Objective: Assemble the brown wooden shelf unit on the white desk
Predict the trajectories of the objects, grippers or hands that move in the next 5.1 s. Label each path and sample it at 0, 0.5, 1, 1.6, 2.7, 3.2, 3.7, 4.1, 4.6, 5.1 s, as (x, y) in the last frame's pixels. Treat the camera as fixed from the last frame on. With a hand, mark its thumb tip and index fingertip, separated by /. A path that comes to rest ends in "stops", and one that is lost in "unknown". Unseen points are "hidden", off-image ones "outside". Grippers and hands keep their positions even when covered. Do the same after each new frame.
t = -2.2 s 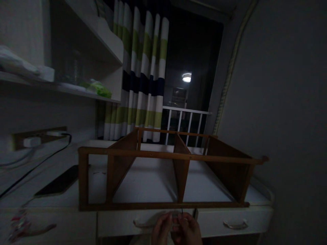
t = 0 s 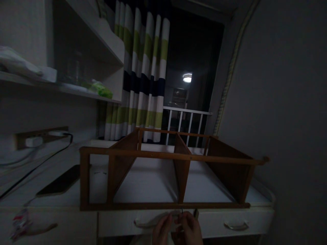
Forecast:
left hand: (172, 216)/(171, 217) (171, 219)/(172, 218) (174, 219)/(175, 220) (170, 216)/(170, 216) (173, 213)/(172, 216) (174, 211)/(174, 215) (179, 215)/(180, 221) (180, 217)/(181, 221) unknown
right hand: (182, 213)/(180, 221) (181, 214)/(178, 222) (181, 215)/(179, 223) (181, 213)/(180, 221) (183, 219)/(181, 218) (182, 219)/(179, 216) (188, 212)/(188, 217) (190, 213)/(197, 208) (185, 221)/(182, 222) (178, 215)/(173, 226)

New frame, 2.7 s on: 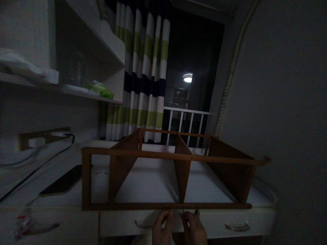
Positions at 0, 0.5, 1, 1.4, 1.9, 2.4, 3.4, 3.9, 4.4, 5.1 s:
left hand: (174, 213)/(173, 216) (175, 211)/(175, 215) (180, 215)/(181, 221) (181, 217)/(182, 221) unknown
right hand: (184, 219)/(182, 218) (183, 219)/(180, 216) (189, 212)/(189, 217) (191, 213)/(198, 208) (186, 221)/(182, 222) (179, 215)/(174, 226) (190, 211)/(191, 200) (193, 217)/(192, 214) (182, 223)/(180, 219) (178, 217)/(176, 220)

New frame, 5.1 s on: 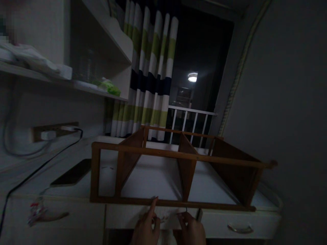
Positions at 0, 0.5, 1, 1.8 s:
right hand: (181, 215)/(178, 218) (191, 208)/(191, 219) (195, 214)/(199, 211) (184, 217)/(180, 209)

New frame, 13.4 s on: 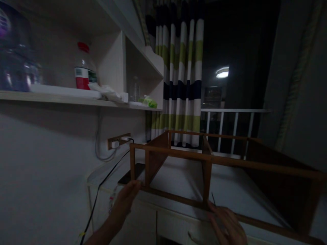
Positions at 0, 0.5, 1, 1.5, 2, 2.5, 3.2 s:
small metal hex key: (213, 199) (212, 215) (229, 222) outside outside outside outside
left hand: (142, 184)/(142, 186) (206, 222)/(206, 232) (222, 233)/(224, 241) (276, 241)/(289, 244) outside (326, 179)/(325, 169) (323, 179)/(322, 167)
right hand: (211, 221)/(209, 207) (213, 237)/(207, 220) outside/(228, 234) outside/(326, 235) outside outside outside/(326, 173)

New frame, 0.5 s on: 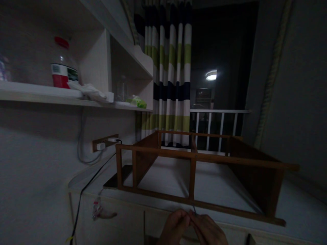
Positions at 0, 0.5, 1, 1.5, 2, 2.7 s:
small metal hex key: (195, 210) (210, 214) (295, 208) outside (301, 168) (292, 166)
left hand: (189, 216)/(189, 226) (203, 225)/(206, 232) (246, 225)/(256, 227) (290, 173)/(290, 160) (286, 169)/(286, 161) (284, 169)/(284, 159)
right hand: (195, 230)/(190, 214) (213, 235)/(208, 225) (291, 225)/(285, 215) (324, 196)/(316, 190) (301, 170)/(295, 167) (293, 167)/(287, 164)

